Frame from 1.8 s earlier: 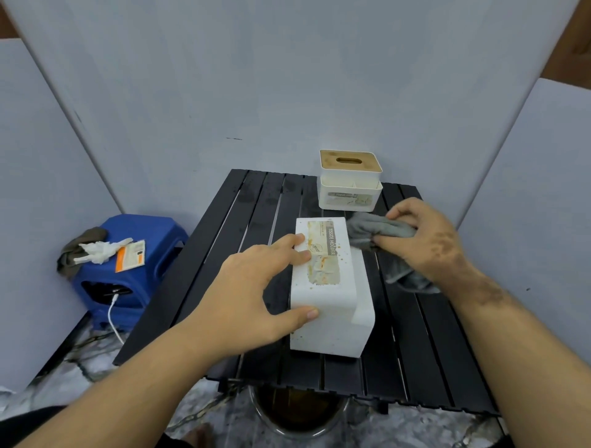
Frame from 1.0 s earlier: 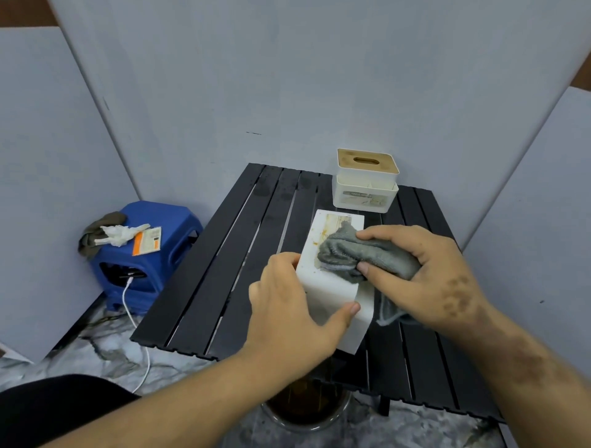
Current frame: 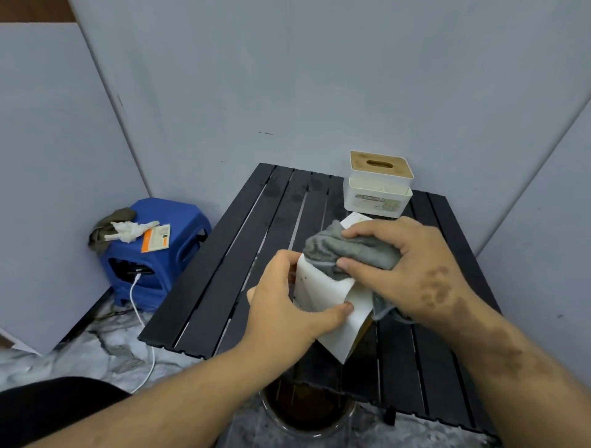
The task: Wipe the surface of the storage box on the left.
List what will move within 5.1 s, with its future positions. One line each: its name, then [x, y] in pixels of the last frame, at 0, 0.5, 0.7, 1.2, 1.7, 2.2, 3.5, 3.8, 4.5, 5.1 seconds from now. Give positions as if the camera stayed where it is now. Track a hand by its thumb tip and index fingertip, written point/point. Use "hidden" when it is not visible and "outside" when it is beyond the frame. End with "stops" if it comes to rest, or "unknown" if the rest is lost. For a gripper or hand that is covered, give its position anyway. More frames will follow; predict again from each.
white storage box with label: [338, 291] [340, 288] [340, 287] [336, 291] [335, 293] [345, 292] [351, 292] [354, 292] [346, 294] [359, 295]
grey cleaning cloth: [353, 253] [370, 237] [369, 229] [337, 242] [326, 247] [353, 232] [365, 226] [396, 240] [365, 272] [366, 236]
left hand: [356, 307]/[319, 269] [350, 314]/[317, 270] [353, 313]/[318, 266] [356, 312]/[320, 266] [353, 313]/[322, 268] [355, 318]/[322, 273] [362, 316]/[327, 270] [361, 315]/[326, 269] [361, 315]/[326, 275] [370, 318]/[336, 274]
right hand: [339, 269]/[339, 237] [354, 241]/[362, 216] [356, 236]/[360, 213] [331, 249]/[330, 221] [319, 258]/[316, 233] [344, 242]/[346, 217] [356, 230]/[356, 209] [386, 245]/[391, 222] [364, 283]/[364, 255] [358, 238]/[357, 216]

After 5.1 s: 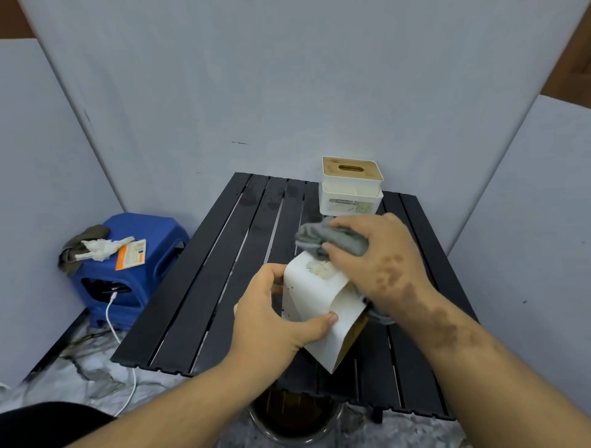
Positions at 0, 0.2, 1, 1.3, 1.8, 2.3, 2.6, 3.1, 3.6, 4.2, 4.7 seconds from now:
white storage box with label: [328, 297] [333, 294] [325, 290] [320, 284] [321, 282] [321, 277] [320, 277] [318, 277] [315, 276] stops
grey cleaning cloth: [332, 240] [371, 228] [384, 259] [389, 262] [390, 280] [374, 285] [377, 286] [391, 295] [372, 291] [375, 292] [405, 252]
left hand: [338, 319]/[306, 279] [340, 322]/[305, 277] [336, 319]/[293, 280] [339, 316]/[288, 286] [323, 309]/[290, 277] [312, 297]/[289, 274] [300, 292]/[290, 264] [292, 292]/[287, 265] [299, 292]/[293, 235] [282, 289]/[335, 241] [275, 277]/[330, 209]
right hand: [325, 242]/[324, 222] [356, 220]/[360, 207] [366, 251]/[374, 232] [367, 260]/[374, 240] [362, 278]/[367, 259] [355, 266]/[359, 247] [354, 265]/[358, 245] [359, 282]/[361, 259] [353, 267]/[355, 247] [353, 265]/[355, 250] [383, 245]/[386, 220]

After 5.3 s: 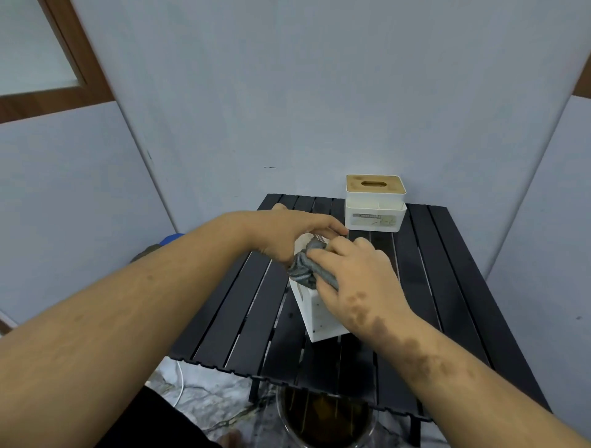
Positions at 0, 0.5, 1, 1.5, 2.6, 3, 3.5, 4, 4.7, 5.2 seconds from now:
white storage box with label: [314, 294] [331, 290] [331, 294] [332, 270] [327, 282] [329, 283] [327, 287] [336, 283] [324, 280] [328, 284]
grey cleaning cloth: [310, 266] [393, 305] [385, 309] [393, 282] [353, 254] [357, 244] [340, 245] [373, 245] [345, 286] [365, 277]
left hand: [293, 263]/[342, 232] [297, 285]/[354, 241] [303, 291]/[359, 264] [304, 286]/[316, 236] [324, 305]/[318, 254] [327, 313]/[320, 258] [329, 327]/[320, 259] [335, 326]/[324, 258] [330, 318]/[320, 259] [326, 318]/[318, 259]
right hand: [317, 275]/[309, 256] [395, 315]/[378, 292] [380, 318]/[373, 299] [379, 277]/[387, 256] [355, 261]/[347, 238] [356, 249]/[352, 227] [340, 255]/[335, 231] [371, 250]/[368, 228] [352, 297]/[338, 277] [370, 287]/[355, 268]

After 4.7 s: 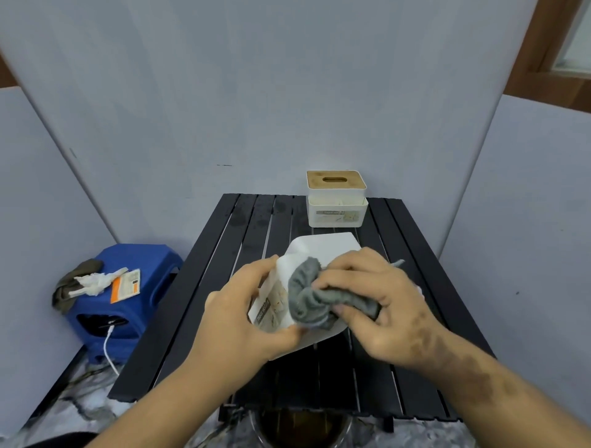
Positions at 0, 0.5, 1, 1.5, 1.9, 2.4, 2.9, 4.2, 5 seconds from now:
white storage box with label: [300, 291] [305, 295] [313, 295] [311, 297] [314, 296] [311, 299] [308, 307] [312, 288] [322, 296]
grey cleaning cloth: [323, 296] [342, 282] [354, 258] [325, 249] [335, 240] [361, 253] [410, 281] [355, 265] [343, 247]
left hand: [311, 334]/[293, 267] [307, 334]/[291, 268] [302, 320]/[287, 268] [301, 316]/[284, 260] [300, 316]/[283, 260] [284, 328]/[270, 270] [287, 326]/[252, 249] [302, 319]/[271, 235] [315, 337]/[288, 252]
right hand: [332, 306]/[316, 286] [348, 292]/[332, 274] [352, 258]/[340, 238] [329, 257]/[316, 237] [338, 245]/[328, 226] [352, 249]/[345, 227] [385, 274]/[374, 251] [357, 277]/[345, 249] [350, 251]/[333, 238]

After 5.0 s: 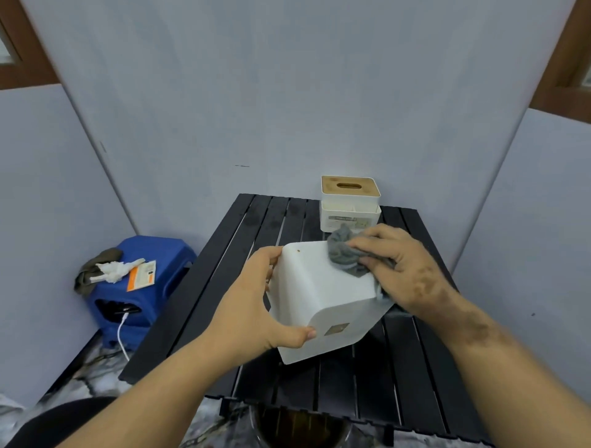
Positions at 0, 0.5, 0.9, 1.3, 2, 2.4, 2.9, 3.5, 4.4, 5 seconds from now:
white storage box with label: [326, 298] [315, 307] [313, 310] [313, 311] [328, 303] [328, 303] [324, 304] [321, 303] [323, 301] [316, 304]
grey cleaning cloth: [351, 252] [307, 261] [312, 263] [308, 262] [370, 244] [370, 244] [358, 251] [332, 266] [368, 254] [335, 263]
left hand: [317, 338]/[297, 253] [315, 348]/[295, 263] [311, 351]/[288, 264] [313, 353]/[289, 263] [318, 355]/[290, 262] [318, 355]/[290, 260] [317, 350]/[287, 260] [318, 348]/[287, 260] [317, 345]/[286, 259] [314, 345]/[284, 262]
right hand: [358, 257]/[341, 243] [314, 268]/[294, 248] [318, 271]/[299, 252] [314, 272]/[296, 254] [371, 249]/[363, 230] [373, 250]/[364, 229] [363, 259]/[350, 241] [341, 275]/[324, 256] [370, 258]/[359, 239] [344, 272]/[330, 252]

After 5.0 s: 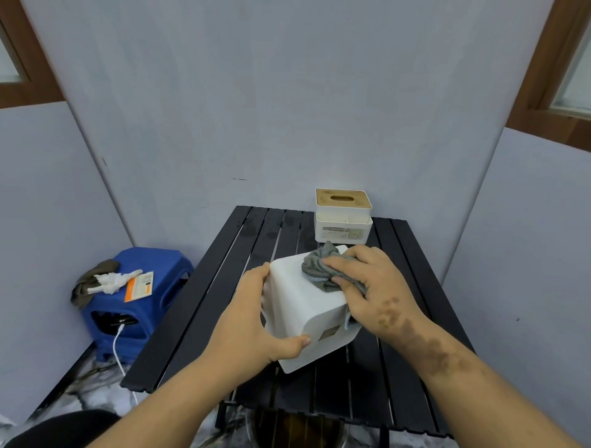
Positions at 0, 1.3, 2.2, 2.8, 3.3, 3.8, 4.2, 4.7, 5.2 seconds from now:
white storage box with label: [312, 309] [317, 307] [319, 309] [323, 284] [316, 291] [307, 300] [310, 302] [326, 292] [323, 294]
grey cleaning cloth: [329, 270] [380, 273] [435, 293] [405, 281] [346, 259] [314, 262] [312, 265] [349, 247] [344, 247]
left hand: [310, 346]/[282, 269] [304, 343]/[270, 265] [349, 299]/[328, 259] [311, 310]/[295, 234] [312, 324]/[295, 248] [315, 332]/[299, 256] [323, 338]/[306, 263] [333, 345]/[306, 255] [336, 348]/[307, 254]
right hand: [337, 278]/[324, 260] [374, 270]/[362, 253] [411, 275]/[400, 264] [391, 277]/[380, 259] [348, 268]/[336, 251] [319, 274]/[305, 254] [317, 278]/[304, 256] [351, 253]/[343, 234] [348, 253]/[339, 234]

